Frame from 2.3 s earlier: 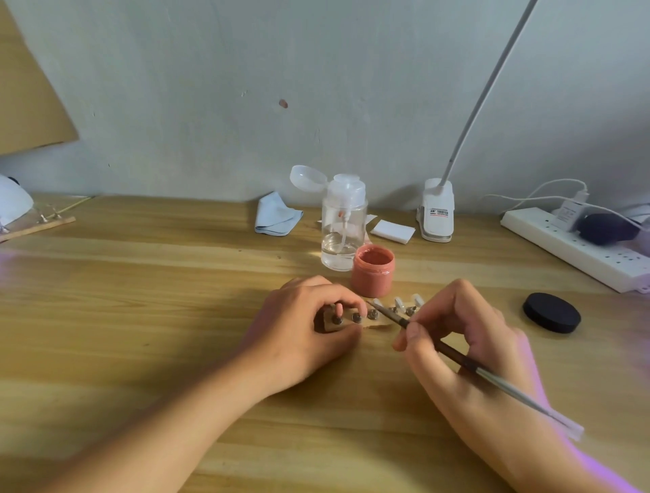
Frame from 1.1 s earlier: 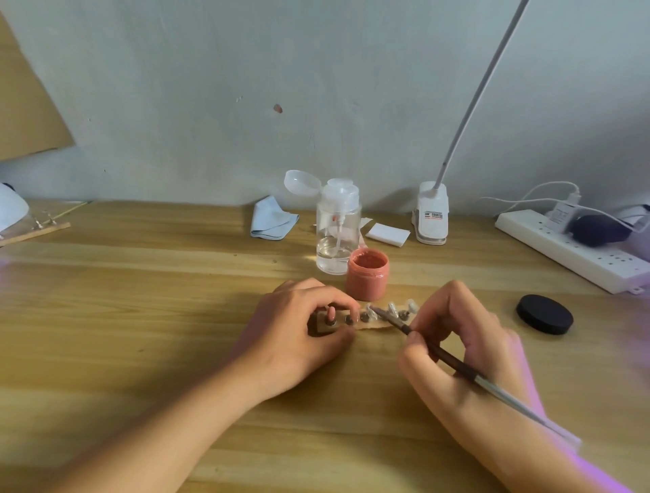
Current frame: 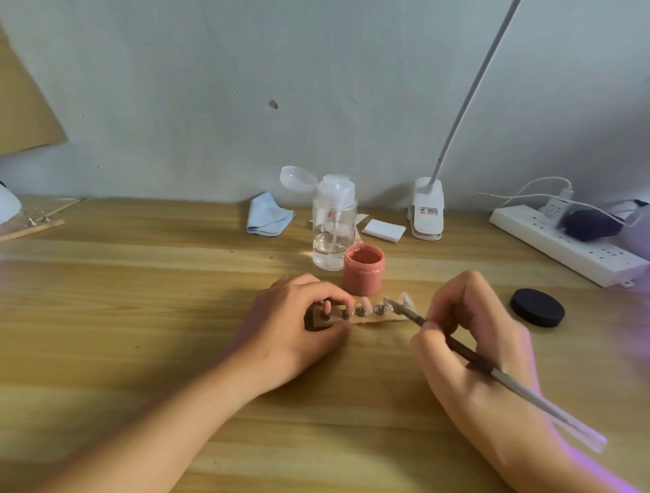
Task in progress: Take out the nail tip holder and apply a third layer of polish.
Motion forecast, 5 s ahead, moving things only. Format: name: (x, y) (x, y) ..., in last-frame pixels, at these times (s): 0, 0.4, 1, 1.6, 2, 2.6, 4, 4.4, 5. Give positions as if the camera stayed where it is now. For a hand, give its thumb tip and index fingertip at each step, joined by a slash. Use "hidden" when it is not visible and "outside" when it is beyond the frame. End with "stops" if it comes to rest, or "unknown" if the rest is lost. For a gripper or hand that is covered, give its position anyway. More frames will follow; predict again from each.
thin nail polish brush: (492, 370) (455, 246) (448, 236) (469, 354) (450, 350) (452, 346) (455, 341) (464, 346) (474, 354)
left hand: (349, 326)/(355, 318) (344, 320)/(347, 304) (345, 319)/(349, 305) (343, 319)/(351, 302) (347, 317)/(352, 309) (348, 316)/(353, 308) (348, 317)/(355, 308) (347, 318)/(352, 312) (347, 318)/(351, 311)
right hand: (420, 331)/(431, 327) (424, 251)/(412, 255) (417, 237)/(427, 240) (393, 309)/(408, 314) (381, 322)/(395, 322) (386, 315)/(398, 318) (385, 311)/(400, 315) (389, 310)/(401, 305) (391, 319)/(408, 321)

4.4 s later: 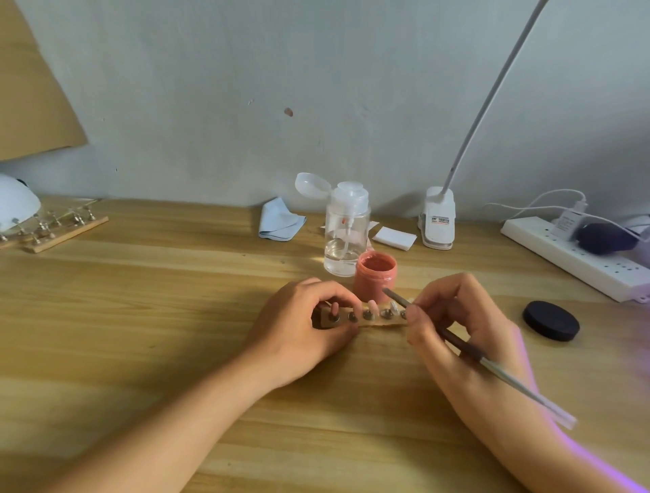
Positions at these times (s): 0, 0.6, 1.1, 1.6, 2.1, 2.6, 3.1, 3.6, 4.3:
thin nail polish brush: (479, 357) (489, 366) (489, 288) (424, 246) (474, 357) (491, 357) (490, 361) (493, 361) (502, 340)
left hand: (359, 325)/(365, 319) (359, 325)/(364, 318) (353, 325)/(363, 315) (354, 328)/(355, 315) (353, 328)/(358, 319) (367, 321)/(366, 305) (365, 320)/(365, 304) (364, 320)/(365, 303) (352, 323)/(363, 312)
right hand: (403, 318)/(416, 314) (405, 327)/(422, 330) (438, 277)/(440, 270) (395, 245)/(404, 249) (408, 330)/(419, 327) (428, 330)/(435, 326) (426, 334)/(437, 330) (432, 334)/(440, 329) (443, 320)/(452, 325)

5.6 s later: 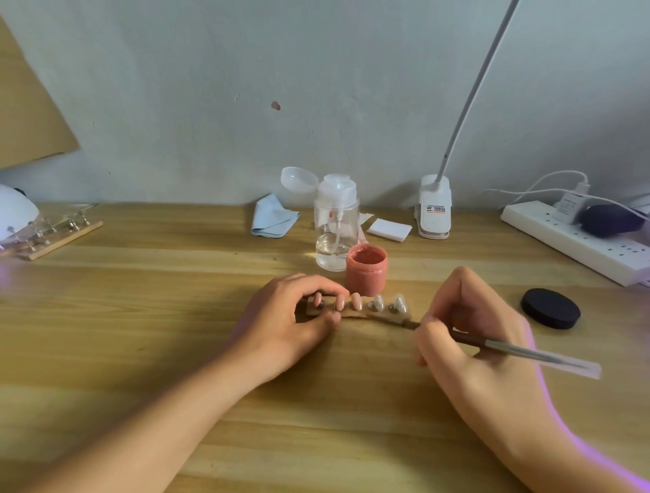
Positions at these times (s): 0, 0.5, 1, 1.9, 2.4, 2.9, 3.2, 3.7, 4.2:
thin nail polish brush: (484, 343) (429, 225) (470, 266) (473, 356) (460, 265) (469, 261) (469, 327) (464, 324) (446, 341)
left hand: (336, 317)/(349, 306) (335, 322)/(335, 309) (335, 324)/(344, 308) (338, 320)/(345, 308) (339, 316)/(346, 302) (340, 318)/(347, 300) (336, 321)/(343, 308) (338, 320)/(345, 304) (338, 321)/(347, 301)
right hand: (425, 322)/(435, 324) (399, 228)/(401, 230) (432, 250)/(420, 248) (405, 329)/(419, 331) (419, 260)/(411, 253) (432, 244)/(427, 251) (418, 310)/(427, 326) (418, 304)/(423, 320) (394, 311)/(401, 324)

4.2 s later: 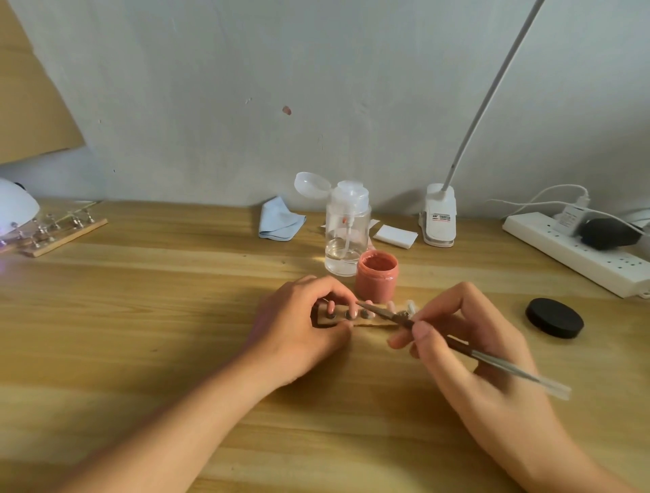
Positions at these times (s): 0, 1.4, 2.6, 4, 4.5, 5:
thin nail polish brush: (465, 349) (414, 240) (454, 254) (502, 352) (495, 347) (498, 357)
left hand: (353, 327)/(360, 307) (352, 326)/(348, 314) (347, 323)/(353, 314) stops
right hand: (412, 319)/(420, 332) (385, 248)/(392, 258) (420, 257)/(415, 255) (434, 326)/(436, 329) (429, 313)/(435, 323) (431, 331)/(437, 332)

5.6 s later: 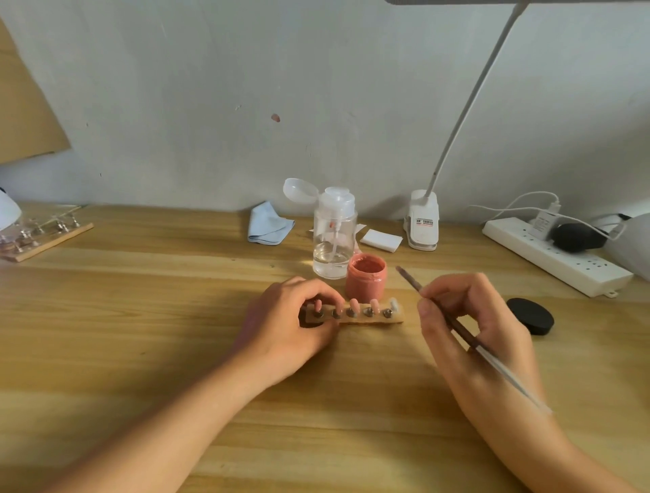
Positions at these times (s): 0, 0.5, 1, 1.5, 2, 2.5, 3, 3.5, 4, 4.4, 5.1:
thin nail polish brush: (471, 340) (406, 240) (483, 337) (467, 339) (475, 344) (472, 342) (475, 340) (485, 340) (452, 357) (455, 361) (424, 243)
right hand: (419, 308)/(421, 298) (379, 251)/(386, 254) (422, 315)/(431, 321) (415, 323)/(421, 322) (420, 327)/(425, 327) (419, 322)/(424, 324) (421, 319)/(432, 327) (432, 313)/(434, 323) (398, 336)/(409, 329) (401, 342)/(416, 338) (395, 244)/(396, 247)

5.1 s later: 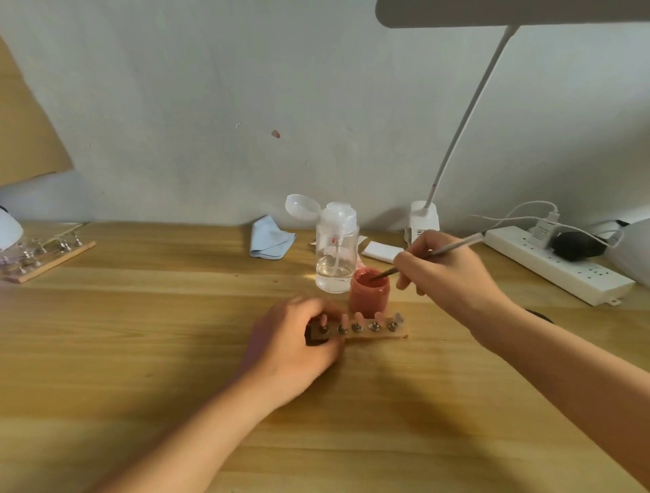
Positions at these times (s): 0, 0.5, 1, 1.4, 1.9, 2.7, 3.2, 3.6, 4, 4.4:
thin nail polish brush: (427, 257) (508, 333) (492, 353) (494, 356) (501, 317) (412, 260) (495, 353) (488, 360) (498, 363) (468, 301)
right hand: (398, 258)/(399, 261) (458, 312)/(455, 316) (434, 335)/(443, 338) (437, 333)/(446, 338) (460, 305)/(451, 295) (386, 260)/(391, 262) (434, 327)/(445, 331) (428, 342)/(437, 341) (438, 345)/(445, 344) (422, 294)/(419, 287)

